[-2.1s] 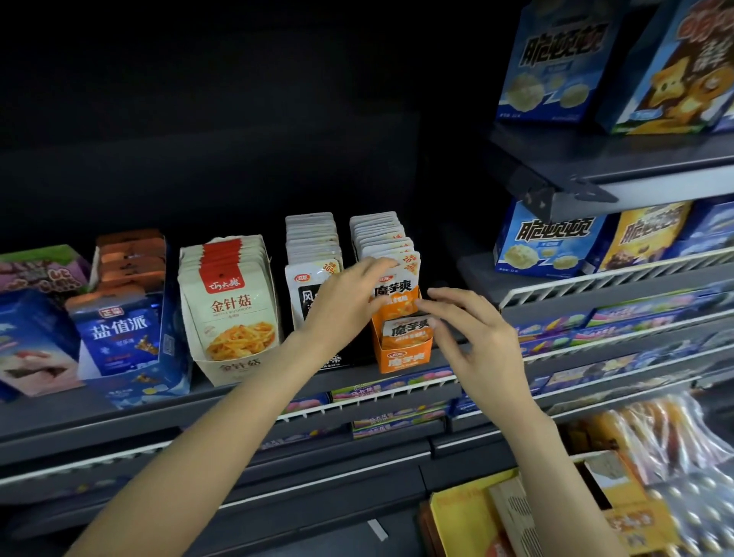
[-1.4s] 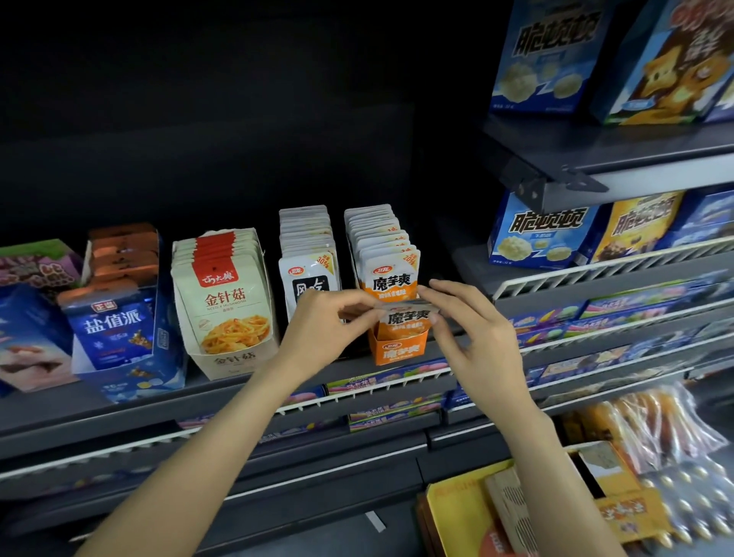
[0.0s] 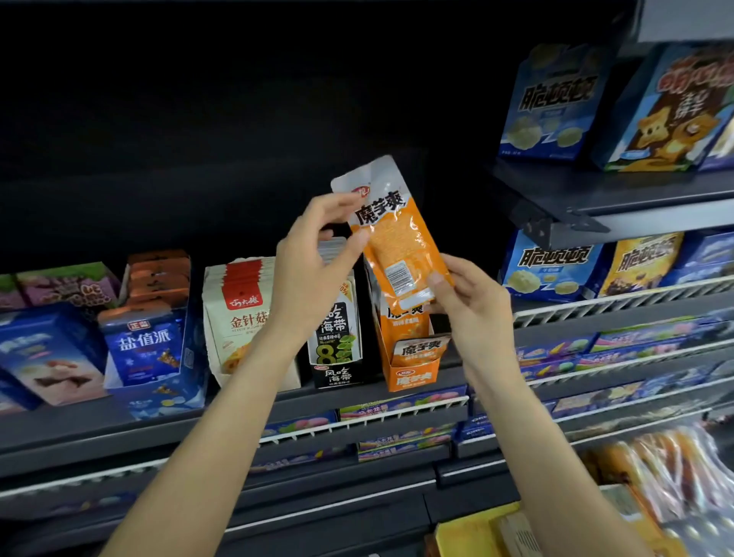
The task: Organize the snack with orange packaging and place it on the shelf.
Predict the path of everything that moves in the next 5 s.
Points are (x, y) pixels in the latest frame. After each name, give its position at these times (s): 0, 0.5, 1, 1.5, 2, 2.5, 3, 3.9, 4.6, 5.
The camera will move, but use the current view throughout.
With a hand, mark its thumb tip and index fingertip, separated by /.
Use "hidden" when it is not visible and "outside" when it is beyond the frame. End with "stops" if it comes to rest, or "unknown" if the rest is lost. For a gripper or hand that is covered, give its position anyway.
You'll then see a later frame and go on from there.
orange and white konjac snack packet: (391, 235) (393, 244) (387, 245) (407, 304) (410, 315) stops
orange and white konjac snack packet: hidden hidden hidden hidden hidden hidden hidden (419, 339) (386, 238) (378, 216)
left hand: (367, 227)/(361, 198) (372, 242)/(362, 203) (357, 235)/(352, 207) (385, 290)/(382, 277) (394, 321)/(391, 302) (395, 344)/(411, 320) (387, 321)/(398, 315) (402, 327)/(412, 312) (348, 222)/(355, 218) (331, 207)/(342, 204)
right hand: (432, 269)/(428, 252) (435, 280)/(428, 259) (413, 316)/(409, 289) (449, 348)/(444, 323) (448, 344)/(440, 315) (450, 350)/(443, 319) (444, 369)/(446, 321) (452, 357)/(442, 348) (454, 326)/(446, 305) (417, 263)/(411, 232)

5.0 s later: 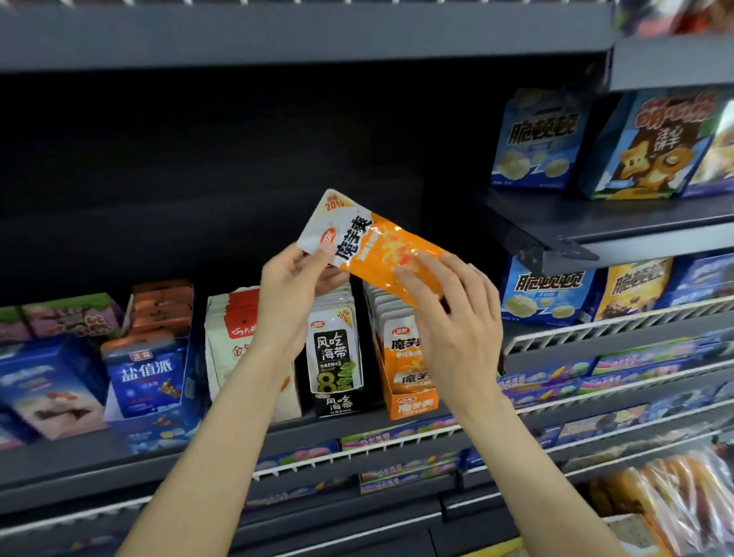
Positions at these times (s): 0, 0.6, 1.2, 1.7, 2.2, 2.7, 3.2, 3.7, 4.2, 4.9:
orange and white konjac snack packet: (376, 247) (393, 277) (374, 269) (386, 299) (411, 328) (410, 339) (413, 347) (407, 344) (407, 349) (408, 357)
orange and white konjac snack packet: (412, 380) (412, 380) (412, 380) (417, 381) (416, 384) (415, 385) (418, 381) (418, 374) (416, 342) (407, 304)
left hand: (331, 240)/(342, 236) (341, 250)/(352, 225) (336, 248)/(350, 241) (361, 263)/(365, 257) (398, 300)/(396, 295) (407, 317)/(398, 299) (407, 332)/(399, 315) (394, 322)/(390, 305) (414, 349)/(408, 323) (366, 299)/(380, 285)
right hand: (414, 291)/(409, 262) (428, 305)/(412, 295) (404, 332)/(393, 306) (442, 386)/(437, 358) (446, 377)/(436, 366) (446, 376)/(435, 367) (446, 374)/(436, 364) (446, 364)/(438, 356) (446, 303)/(440, 298) (449, 333)/(440, 310)

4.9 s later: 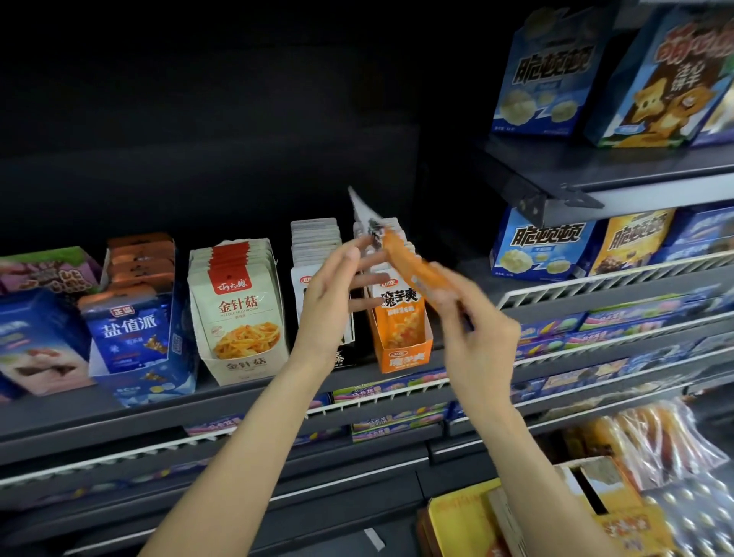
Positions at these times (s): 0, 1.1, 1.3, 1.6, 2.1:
orange and white konjac snack packet: (401, 253) (402, 270) (401, 285) (405, 307) (401, 314)
left hand: (357, 250)/(372, 236) (380, 266)/(362, 233) (380, 275)/(372, 248) (388, 304)/(384, 274) (385, 305)/(379, 268)
right hand: (443, 285)/(435, 261) (428, 338)/(416, 318) (442, 353)/(437, 331) (433, 364)/(431, 338) (433, 363)/(430, 339)

